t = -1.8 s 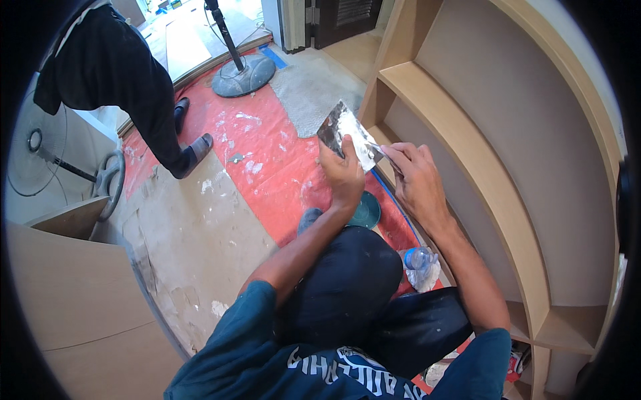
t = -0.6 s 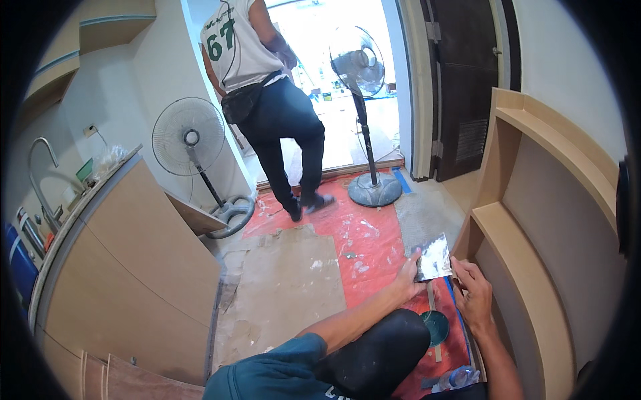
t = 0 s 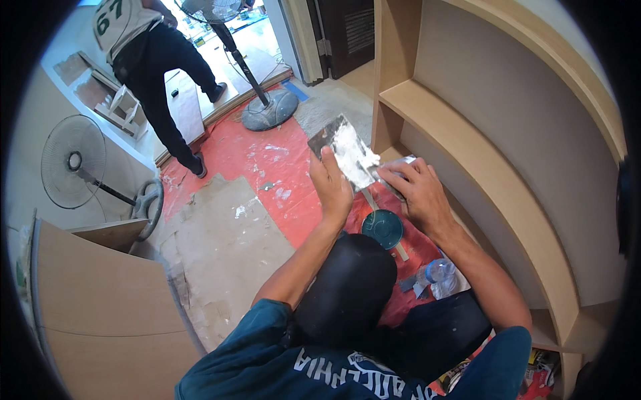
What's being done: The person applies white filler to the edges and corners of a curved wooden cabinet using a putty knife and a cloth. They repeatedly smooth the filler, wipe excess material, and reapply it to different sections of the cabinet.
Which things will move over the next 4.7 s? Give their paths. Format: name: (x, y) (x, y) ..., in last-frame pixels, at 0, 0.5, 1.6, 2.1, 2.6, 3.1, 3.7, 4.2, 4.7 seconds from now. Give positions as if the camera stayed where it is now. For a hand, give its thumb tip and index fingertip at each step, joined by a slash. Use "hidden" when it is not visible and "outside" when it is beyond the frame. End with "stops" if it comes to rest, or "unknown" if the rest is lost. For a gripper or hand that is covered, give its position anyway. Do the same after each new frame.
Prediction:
wide metal scraper loaded with white filler: (345, 152) (348, 156) (364, 162) (354, 145) (359, 153) (372, 162) (347, 142) (355, 151) (347, 140)
thin metal putty scraper: (395, 168) (390, 176) (404, 168) (403, 169) (402, 179) (410, 178) (411, 161) (415, 167) (422, 169)
left hand: (327, 149)/(337, 147) (334, 152)/(344, 145) (355, 157)/(359, 147) (348, 147)/(344, 134) (354, 151)/(356, 142) (361, 154)/(367, 150) (344, 141)/(338, 127) (345, 146)/(343, 137) (340, 137)/(333, 126)
right hand: (395, 196)/(382, 175) (395, 195)/(377, 179) (413, 184)/(390, 164) (409, 194)/(389, 173) (411, 198)/(391, 181) (411, 184)/(393, 158) (414, 186)/(398, 164) (419, 182)/(405, 154) (430, 183)/(411, 161)

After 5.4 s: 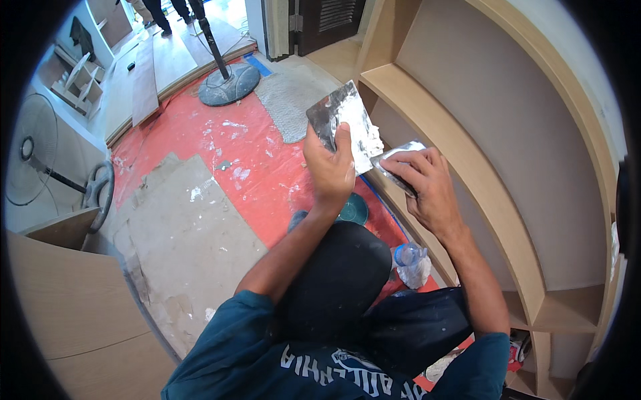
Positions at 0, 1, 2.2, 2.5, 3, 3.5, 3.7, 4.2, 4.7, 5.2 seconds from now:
wide metal scraper loaded with white filler: (345, 127) (288, 138) (293, 139) (299, 139) (293, 138) (299, 138) (306, 140) (320, 145) (305, 135) (282, 137)
thin metal putty scraper: (400, 163) (390, 78) (388, 86) (382, 75) (373, 69) (378, 81) (373, 104) (349, 147) (383, 135) (379, 123)
left hand: (346, 122)/(339, 109) (278, 135)/(276, 125) (280, 136)/(282, 125) (284, 136)/(289, 126) (282, 136)/(287, 129) (287, 135)/(291, 129) (295, 134)/(301, 131) (311, 141)/(317, 140) (301, 133)/(296, 125) (278, 134)/(273, 127)
right hand: (402, 183)/(389, 164) (384, 102)/(373, 89) (380, 102)/(370, 90) (376, 95)/(365, 83) (364, 93)/(365, 82) (365, 101)/(363, 93) (381, 111)/(367, 102) (362, 157)/(339, 137) (400, 158)/(363, 139) (394, 135)/(375, 125)

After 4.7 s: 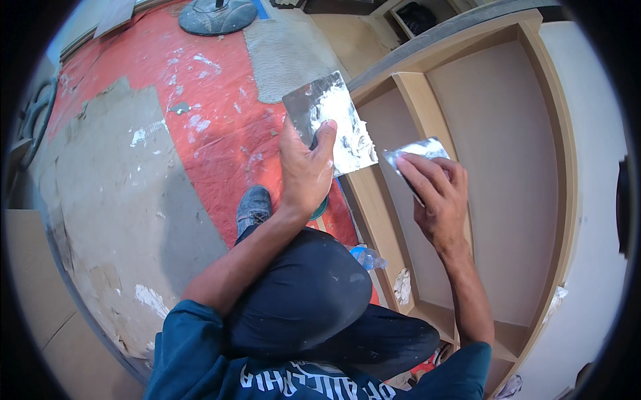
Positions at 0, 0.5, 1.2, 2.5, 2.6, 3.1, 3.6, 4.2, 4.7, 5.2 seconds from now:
wide metal scraper loaded with white filler: (330, 124) (300, 113) (290, 113) (286, 114) (288, 116) (287, 122) (317, 137) stops
thin metal putty scraper: (417, 162) (407, 140) (416, 78) (421, 83) (420, 81) (423, 83) (356, 161) (418, 81) (403, 111) (418, 92)
left hand: (330, 120)/(322, 105) (298, 109)/(289, 95) (289, 110)/(285, 97) (284, 110)/(279, 95) (286, 111)/(281, 96) (283, 114)/(279, 101) (307, 129)/(306, 126) (309, 125)/(306, 115) stops
right hand: (418, 189)/(400, 160) (416, 159)/(402, 141) (403, 96)/(397, 78) (402, 95)/(396, 79) (402, 93)/(396, 77) (404, 97)/(403, 88) (363, 171)/(359, 152) (406, 100)/(395, 80) (390, 121)/(382, 104) (399, 100)/(396, 77)

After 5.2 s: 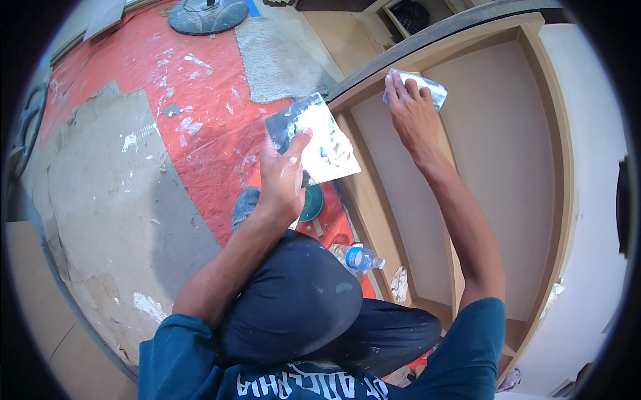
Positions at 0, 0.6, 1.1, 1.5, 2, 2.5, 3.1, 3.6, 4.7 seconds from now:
wide metal scraper loaded with white filler: (312, 140) (302, 138) (305, 146) (300, 144) (305, 151) (304, 147) (305, 149) (307, 150) (238, 95)
thin metal putty scraper: (417, 92) (368, 118) (347, 170) (377, 128) (369, 91) (364, 86) (369, 86) (375, 87) (320, 61)
left hand: (307, 130)/(303, 118) (291, 129)/(295, 122) (295, 139)/(297, 136) (288, 133)/(294, 130) (296, 138)/(302, 135) (295, 136)/(301, 132) (295, 138)/(304, 134) (293, 137)/(301, 133) (237, 85)/(289, 54)
right hand: (397, 101)/(394, 77) (360, 125)/(358, 112) (346, 182)/(343, 153) (392, 122)/(388, 117) (385, 89)/(382, 91) (383, 87)/(378, 87) (387, 88)/(382, 88) (392, 86)/(387, 86) (377, 282)/(388, 262)

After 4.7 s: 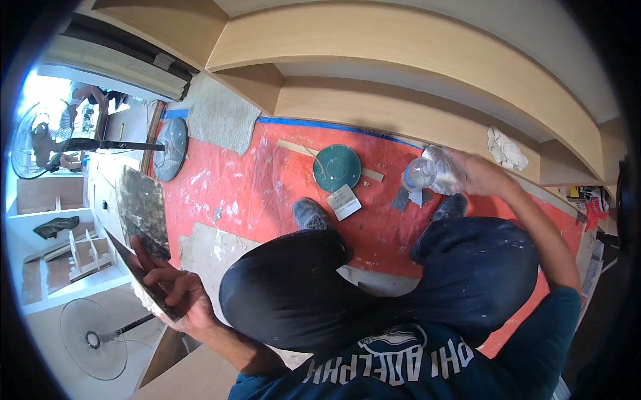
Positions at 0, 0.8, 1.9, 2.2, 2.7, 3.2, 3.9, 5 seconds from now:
wide metal scraper loaded with white filler: (140, 275) (172, 304) (174, 297) (176, 293) (178, 291) (262, 184) (288, 187) (294, 186)
thin metal putty scraper: (143, 212) (171, 247) (195, 253) (194, 242) (197, 240) (278, 148) (260, 162) (272, 159)
clear plastic water bottle with blue label: (419, 174) (310, 175) (257, 195) stops
left hand: (135, 278)/(135, 238) (158, 303)/(156, 273) (176, 293)/(181, 292) (167, 294)/(171, 295) (166, 277)/(173, 260) (243, 175)/(253, 174) (264, 174)/(277, 169) (272, 174)/(287, 168)
right hand: (450, 186)/(446, 152) (320, 192)/(310, 157) (290, 155)/(283, 145) (298, 155)/(291, 147) (276, 171)/(277, 169) (294, 148)/(295, 154) (310, 166)/(296, 151) (292, 189)/(285, 167)

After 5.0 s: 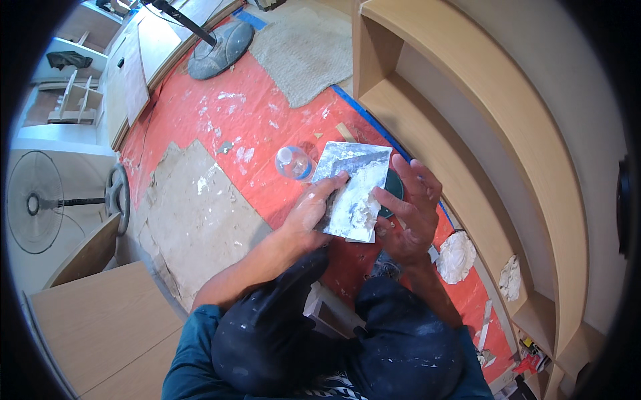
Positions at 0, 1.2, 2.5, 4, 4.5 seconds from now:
wide metal scraper loaded with white filler: (354, 202) (359, 201) (337, 203) (307, 191) (265, 198)
thin metal putty scraper: (351, 156) (353, 145) (329, 145) (302, 137) (275, 136)
left hand: (341, 174)/(356, 176) (343, 168)/(359, 172) (324, 170)/(340, 174) (295, 161)/(313, 167) (243, 168)/(266, 184)
right hand: (365, 220)/(375, 192) (375, 217)/(392, 182) (364, 206)/(363, 192) (371, 175)/(378, 158) (391, 84)/(396, 73)

